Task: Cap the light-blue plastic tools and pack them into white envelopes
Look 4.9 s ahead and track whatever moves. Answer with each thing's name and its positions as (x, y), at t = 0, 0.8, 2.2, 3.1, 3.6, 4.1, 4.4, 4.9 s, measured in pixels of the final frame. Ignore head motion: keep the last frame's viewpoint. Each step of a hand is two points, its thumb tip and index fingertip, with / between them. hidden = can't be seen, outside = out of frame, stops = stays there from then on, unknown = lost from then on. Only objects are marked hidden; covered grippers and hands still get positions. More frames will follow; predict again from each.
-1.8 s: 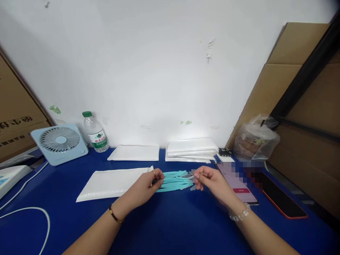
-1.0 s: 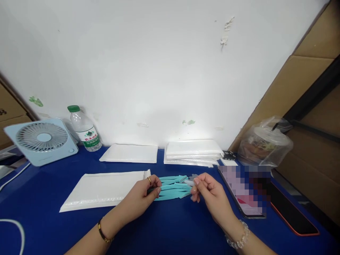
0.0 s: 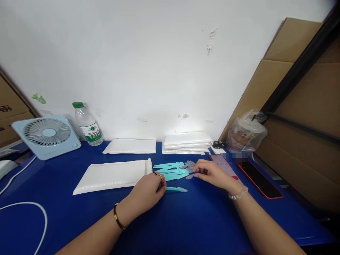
light-blue plastic tool: hidden (170, 169) (173, 170) (172, 185) (170, 187) stops
left hand: (164, 187)/(164, 190) (163, 171)/(161, 177) (164, 171)/(155, 183) (167, 181)/(167, 179) (163, 179)/(161, 182) (161, 177)/(159, 180) (164, 179)/(160, 183) (163, 177)/(163, 176)

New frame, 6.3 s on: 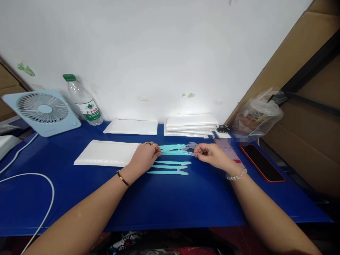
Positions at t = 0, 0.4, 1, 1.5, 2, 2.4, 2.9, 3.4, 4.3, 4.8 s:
light-blue plastic tool: (174, 152) (175, 152) (177, 162) hidden hidden hidden hidden hidden hidden hidden
left hand: (160, 153)/(159, 155) (161, 154)/(160, 156) (170, 171)/(172, 161) (166, 152)/(165, 153) (164, 151)/(163, 153) (164, 151)/(163, 152) (165, 150)/(166, 150) (165, 151)/(163, 153) (165, 150)/(163, 151) (165, 148)/(165, 147)
right hand: (197, 156)/(196, 156) (194, 157)/(193, 158) (188, 169)/(186, 163) (190, 150)/(189, 151) (195, 147)/(193, 146) (193, 146)/(192, 149) (200, 147)/(200, 149) (193, 151)/(192, 153) (191, 151)/(190, 152) (194, 149)/(192, 148)

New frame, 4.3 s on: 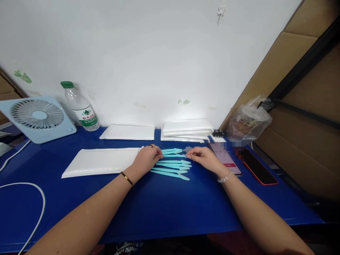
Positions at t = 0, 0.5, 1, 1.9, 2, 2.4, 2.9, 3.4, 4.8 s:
light-blue plastic tool: hidden (168, 152) (169, 152) (171, 152) (171, 155) (172, 162) hidden hidden hidden
left hand: (162, 155)/(160, 157) (162, 154)/(162, 152) (159, 149)/(159, 152) (163, 151)/(162, 155) (164, 154)/(163, 158) (161, 154)/(161, 155) (160, 153)/(160, 157) (162, 155)/(161, 158) (170, 161)/(172, 154)
right hand: (188, 156)/(186, 157) (191, 153)/(189, 152) (192, 148)/(191, 150) (187, 150)/(184, 152) (187, 150)/(184, 154) (188, 150)/(186, 150) (188, 153)/(185, 154) (183, 155)/(180, 157) (184, 151)/(181, 151)

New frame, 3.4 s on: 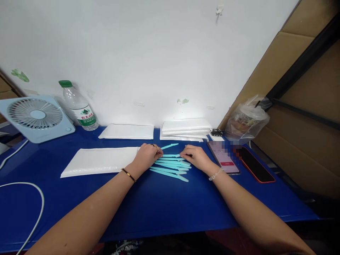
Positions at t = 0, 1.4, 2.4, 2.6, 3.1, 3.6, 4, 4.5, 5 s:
white padded envelope: (101, 161) (101, 161) (101, 161) (101, 161) (104, 163) (147, 160) (150, 164) stops
bunch of light-blue plastic tools: (171, 165) (175, 165) (185, 181) (184, 167) (197, 154) (196, 153) (197, 152) (198, 152) (195, 142)
left hand: (161, 154)/(161, 157) (170, 160)/(172, 154) (184, 183)/(180, 180) (196, 178)/(189, 178) (126, 182)/(133, 143) (166, 165)/(166, 149) (167, 176)/(172, 145) (172, 170)/(175, 146) (176, 163)/(178, 135)
right hand: (183, 154)/(179, 156) (184, 150)/(180, 150) (195, 186)/(183, 169) (190, 187)/(180, 150) (188, 147)/(185, 144) (197, 141)/(193, 148) (197, 143)/(196, 147) (197, 141)/(193, 147) (181, 140)/(177, 137)

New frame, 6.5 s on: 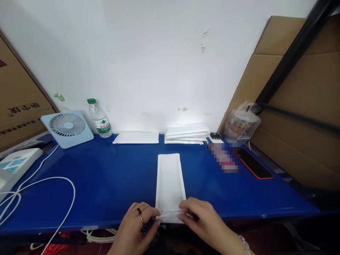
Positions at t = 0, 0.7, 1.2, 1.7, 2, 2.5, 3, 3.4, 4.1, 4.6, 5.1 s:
white padded envelope: (171, 187) (123, 150) (129, 134) (139, 134) stops
white padded envelope: (187, 130) (187, 130) (187, 130) (183, 130) (161, 142) (152, 153) (143, 143) (105, 127) (114, 161) stops
bunch of light-blue plastic tools: hidden hidden hidden hidden hidden hidden (170, 162) (160, 163) (169, 171) stops
light-blue plastic tool: hidden hidden hidden hidden hidden hidden hidden hidden hidden (171, 164) (172, 155)
left hand: (156, 221)/(162, 217) (145, 201)/(148, 199) (146, 202)/(148, 201) (150, 196)/(151, 186) (150, 151)/(149, 147) (134, 138)/(129, 134) (130, 120)/(121, 115) (85, 98)/(86, 96) (161, 157)/(158, 149) (168, 168)/(167, 168) (170, 156)/(169, 157)
right hand: (182, 216)/(181, 217) (170, 148)/(168, 151) (149, 134)/(149, 136) (192, 130)/(188, 129) (176, 148)/(170, 141) (169, 176)/(169, 149) (166, 168)/(165, 153) (167, 170)/(164, 156) (181, 155)/(177, 153) (185, 177)/(179, 163) (181, 155)/(182, 157)

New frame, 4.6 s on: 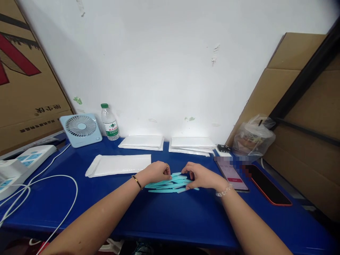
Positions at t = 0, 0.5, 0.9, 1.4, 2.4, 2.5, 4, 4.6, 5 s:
light-blue plastic tool: (174, 174) (176, 165) (176, 165) (176, 165) (176, 165) (176, 165) hidden hidden hidden
light-blue plastic tool: hidden (173, 177) (175, 177) (174, 165) (178, 166) (178, 166) hidden hidden hidden
light-blue plastic tool: hidden hidden hidden hidden hidden hidden (182, 177) (177, 165) hidden
light-blue plastic tool: hidden hidden hidden hidden hidden hidden hidden (165, 178) (176, 170)
left hand: (171, 178)/(170, 178) (174, 165)/(173, 166) (173, 178)/(170, 177) (169, 167)/(168, 165) (177, 172)/(174, 171) (178, 174)/(175, 175) (177, 177)/(174, 178) (169, 178)/(165, 178) (175, 170)/(171, 171)
right hand: (188, 190)/(183, 175) (186, 166)/(187, 168) (186, 168)/(186, 169) (187, 166)/(188, 166) (189, 180)/(190, 178) (188, 177)/(189, 176) (193, 181)/(194, 180) (186, 170)/(186, 170) (185, 172)/(185, 174)

